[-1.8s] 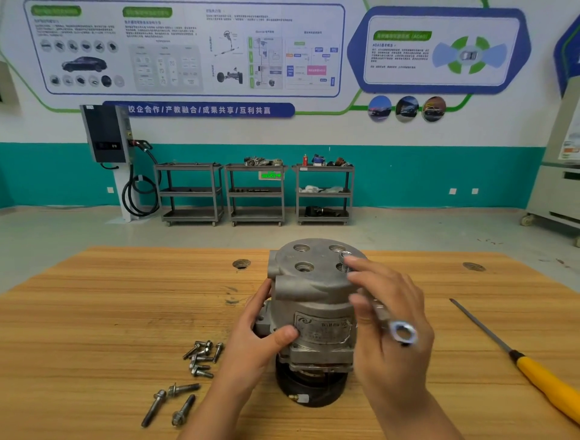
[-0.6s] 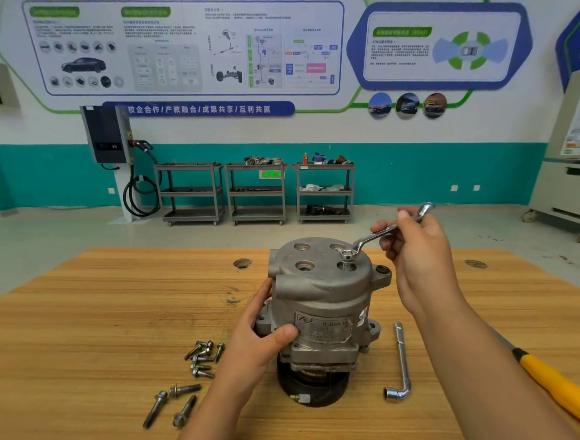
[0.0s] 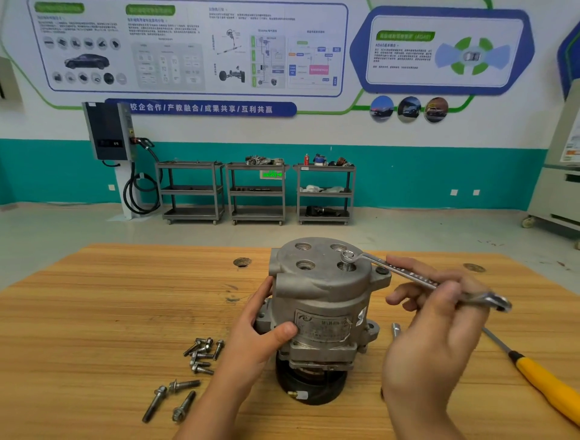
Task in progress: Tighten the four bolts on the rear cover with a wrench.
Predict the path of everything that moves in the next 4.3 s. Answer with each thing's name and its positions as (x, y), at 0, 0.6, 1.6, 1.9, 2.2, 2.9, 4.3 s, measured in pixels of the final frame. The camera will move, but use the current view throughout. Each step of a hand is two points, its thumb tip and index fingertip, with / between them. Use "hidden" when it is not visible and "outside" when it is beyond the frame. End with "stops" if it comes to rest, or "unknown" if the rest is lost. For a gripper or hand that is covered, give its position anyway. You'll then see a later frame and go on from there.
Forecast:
silver offset ring wrench: (419, 279) (275, 259) (402, 242) (413, 289) (267, 267) (340, 232) (356, 238)
right hand: (455, 279)/(436, 277) (290, 254)/(278, 240) (445, 227)/(416, 229) (435, 299)/(387, 281) (233, 267)/(267, 262) (325, 229)/(337, 242) (347, 227)/(357, 241)

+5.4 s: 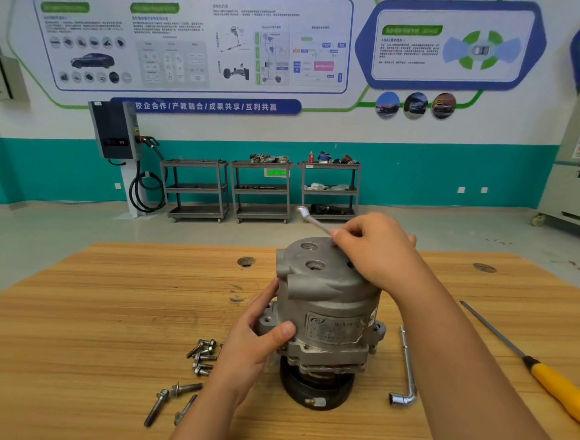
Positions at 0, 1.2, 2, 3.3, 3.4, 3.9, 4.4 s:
silver offset ring wrench: (324, 229) (352, 230) (287, 254) (362, 239) (378, 245) (348, 308) (319, 231)
left hand: (298, 335)/(280, 279) (307, 345)/(283, 280) stops
right hand: (332, 220)/(329, 242) (345, 230)/(345, 240) (297, 245)/(308, 244) (356, 232)/(358, 244) (365, 238)/(360, 243) (336, 283)/(332, 253) (320, 230)/(314, 235)

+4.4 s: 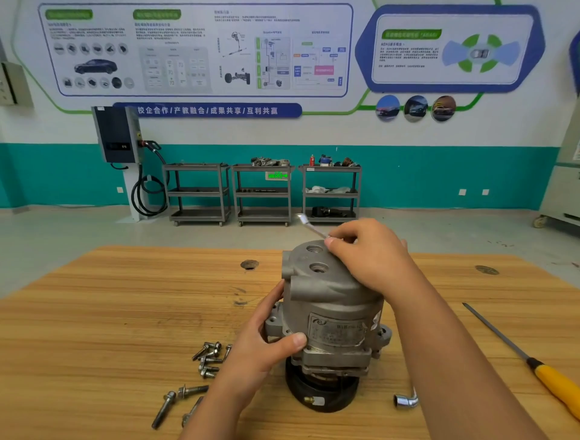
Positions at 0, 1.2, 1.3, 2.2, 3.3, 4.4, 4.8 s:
silver offset ring wrench: (323, 234) (306, 247) (316, 240) (286, 255) (417, 257) (420, 343) (417, 347)
left hand: (310, 342)/(287, 282) (311, 342)/(285, 281) (312, 345)/(286, 283) (307, 341)/(283, 285) (306, 339)/(286, 282) (252, 319)/(252, 304) (211, 406)/(203, 403)
right hand: (324, 233)/(319, 238) (314, 245)/(322, 239) (319, 239)/(321, 235) (293, 251)/(285, 233) (382, 249)/(398, 245) (415, 321)/(415, 319) (416, 325)/(413, 323)

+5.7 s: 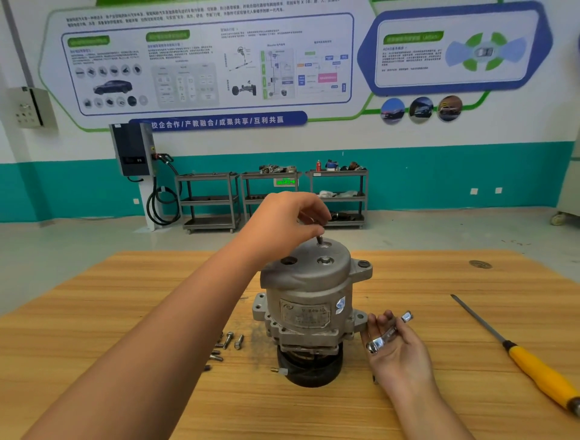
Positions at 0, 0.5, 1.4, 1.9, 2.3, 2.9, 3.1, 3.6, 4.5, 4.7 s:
silver offset ring wrench: (390, 333) (395, 333) (398, 214) (365, 214) (371, 218) (365, 249) (337, 254) (290, 245) (303, 218) (336, 217)
left hand: (325, 228)/(333, 218) (332, 232)/(338, 223) (326, 240)/(333, 217) (322, 240)/(327, 222) (327, 240)/(332, 224) (293, 231)/(320, 234) (293, 232)/(318, 232) (306, 237)/(315, 241) (293, 279)/(285, 238) (289, 279)/(283, 239)
right hand: (392, 312)/(385, 310) (394, 314)/(389, 309) (403, 198)/(396, 199) (362, 212)/(366, 202) (369, 213)/(371, 208) (354, 241)/(358, 239) (329, 257)/(326, 243) (302, 238)/(290, 232) (307, 225)/(302, 231) (317, 226)/(311, 230)

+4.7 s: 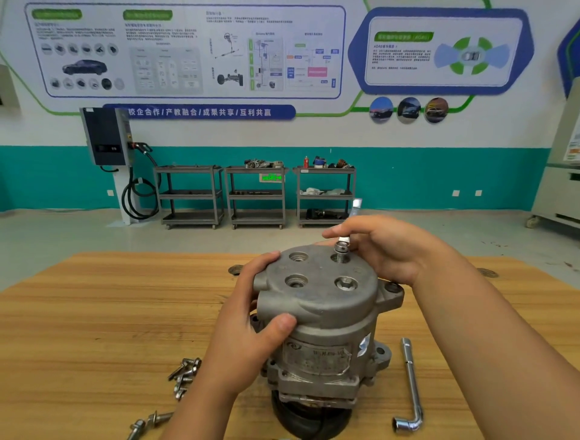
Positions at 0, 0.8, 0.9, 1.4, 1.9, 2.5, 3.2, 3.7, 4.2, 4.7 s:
silver offset ring wrench: (350, 222) (375, 274) (338, 274) (353, 223) (408, 262) (280, 241) (362, 228) (412, 256) (280, 278) (271, 239)
left hand: (300, 315)/(285, 251) (317, 319)/(288, 250) (312, 319)/(288, 250) (307, 322)/(284, 252) (305, 320)/(282, 253) (310, 315)/(286, 251) (309, 317)/(288, 253) (311, 318)/(288, 253) (312, 324)/(288, 264) (272, 233)/(290, 245)
right hand: (325, 232)/(317, 237) (361, 258)/(340, 241) (339, 255)/(327, 242) (321, 231)/(330, 238) (367, 263)/(347, 239) (299, 232)/(320, 236) (331, 232)/(330, 231) (466, 264)/(439, 249) (273, 277)/(274, 272) (306, 268)/(275, 241)

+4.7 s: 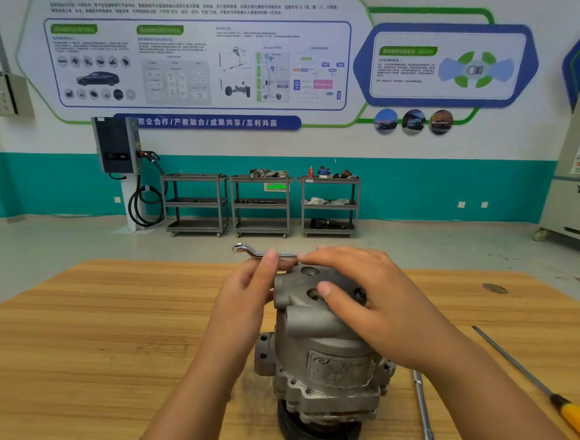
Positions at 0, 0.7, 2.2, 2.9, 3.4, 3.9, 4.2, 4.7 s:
silver offset ring wrench: (281, 256) (332, 241) (303, 276) (346, 245) (377, 273) (303, 252) (341, 247) (433, 299)
long steel flange bolt: hidden (339, 272) (366, 277) (342, 274) (371, 276) (347, 273) (344, 272) (361, 275)
grey metal compressor: (328, 354) (330, 349) (325, 356) (325, 356) (310, 344) (322, 356) (325, 355) (313, 349)
left hand: (282, 249)/(298, 260) (333, 220)/(328, 231) (284, 267)/(282, 264) (351, 219)/(347, 219) (524, 341)/(508, 330) (270, 227)/(282, 231) (342, 217)/(342, 218) (500, 329)/(451, 316)
right hand: (316, 286)/(285, 259) (348, 291)/(346, 268) (372, 407)/(349, 330) (358, 393)/(346, 324) (350, 390)/(344, 358) (363, 388)/(347, 324) (368, 392)/(345, 325) (342, 376)/(350, 345)

